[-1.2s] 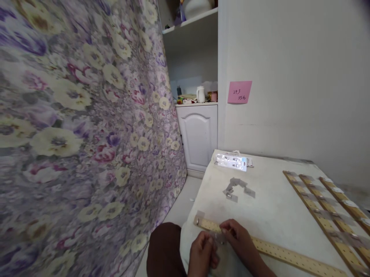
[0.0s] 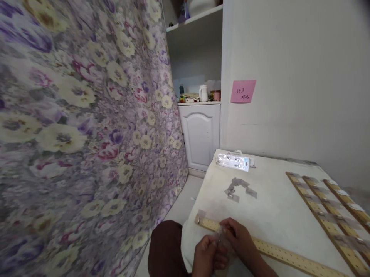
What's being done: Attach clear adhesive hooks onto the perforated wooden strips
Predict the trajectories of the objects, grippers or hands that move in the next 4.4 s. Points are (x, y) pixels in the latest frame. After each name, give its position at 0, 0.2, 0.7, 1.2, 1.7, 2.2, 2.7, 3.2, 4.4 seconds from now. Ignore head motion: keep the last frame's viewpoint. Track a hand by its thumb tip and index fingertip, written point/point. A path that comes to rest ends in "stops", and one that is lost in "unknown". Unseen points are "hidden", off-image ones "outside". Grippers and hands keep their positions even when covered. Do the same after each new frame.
clear adhesive hook: (220, 235) (216, 230) (213, 224) stops
left hand: (219, 238)/(217, 245) (216, 235)/(214, 244) (213, 226)/(213, 237) (214, 227)/(213, 235) stops
right hand: (226, 230)/(221, 227) (221, 223)/(215, 220) (217, 218)/(213, 216) (216, 217)/(212, 214) (216, 217)/(212, 213) (216, 217)/(212, 214) (216, 220)/(212, 214) stops

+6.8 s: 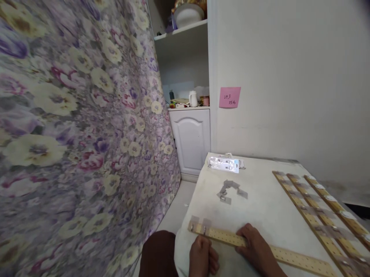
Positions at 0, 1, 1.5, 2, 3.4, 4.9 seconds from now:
perforated wooden strip: (254, 246) (246, 221) stops
clear adhesive hook: (225, 199) (225, 199) (225, 197) (227, 215) (218, 221) (218, 221)
right hand: (243, 248)/(239, 242) (230, 205)/(229, 198) (231, 202)/(230, 201) (231, 211)/(228, 211) (221, 218)/(217, 218) (221, 218)/(218, 216)

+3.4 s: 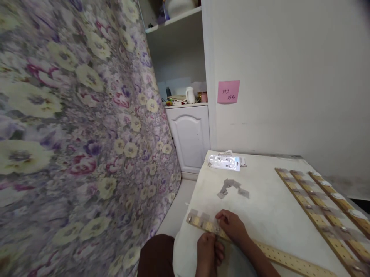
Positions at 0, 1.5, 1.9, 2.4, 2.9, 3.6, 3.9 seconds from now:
perforated wooden strip: (254, 246) (254, 246) (254, 246) (254, 246) (254, 246) (254, 246) (262, 249)

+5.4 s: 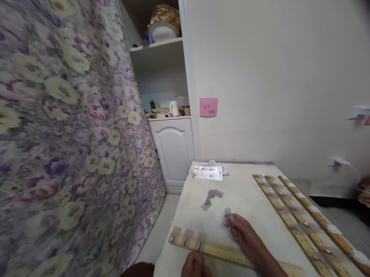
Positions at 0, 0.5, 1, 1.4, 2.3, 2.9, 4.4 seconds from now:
clear adhesive hook: (227, 218) (221, 248) (222, 259) (218, 252) (218, 248) stops
right hand: (231, 217)/(227, 219) (227, 247)/(219, 252) (225, 257)/(222, 260) (223, 247)/(221, 242) (225, 244)/(221, 241) (224, 243)/(221, 240) (222, 247)/(221, 240)

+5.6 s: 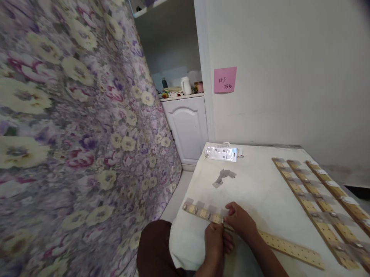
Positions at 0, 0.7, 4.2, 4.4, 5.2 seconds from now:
perforated wooden strip: (249, 232) (243, 228) (230, 214) stops
clear adhesive hook: (224, 217) (220, 203) stops
clear adhesive hook: hidden hidden (246, 202) (246, 203) (248, 209)
right hand: (229, 218)/(228, 210) (241, 229)/(239, 218) (247, 203)/(251, 206) (247, 204)/(250, 209) (250, 206)/(250, 214)

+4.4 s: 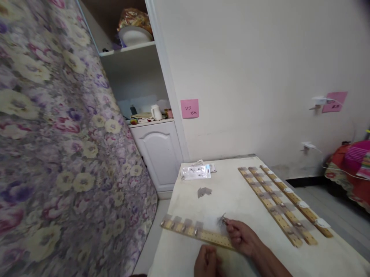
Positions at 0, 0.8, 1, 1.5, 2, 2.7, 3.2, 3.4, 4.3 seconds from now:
clear adhesive hook: (223, 220) (223, 223) (227, 220) (233, 213) (235, 217) (238, 217) (237, 216) (237, 216) (228, 228)
clear adhesive hook: (225, 220) (226, 226) (232, 223) (238, 220) (239, 220) (243, 221) (249, 227) (244, 226) (247, 216)
left hand: (217, 244)/(215, 249) (223, 222)/(219, 220) (227, 217)/(223, 215) (232, 209)/(230, 210) (237, 217)/(231, 214) (236, 216)/(234, 215) (235, 215)/(233, 212) (237, 219)/(233, 213) (227, 227)/(225, 222)
right hand: (225, 221)/(229, 225) (227, 221)/(229, 230) (235, 219)/(234, 221) (243, 220)/(241, 222) (245, 221)/(244, 224) (246, 217)/(240, 216) (252, 219)/(241, 218) (249, 223)/(243, 223) (245, 224)/(242, 226)

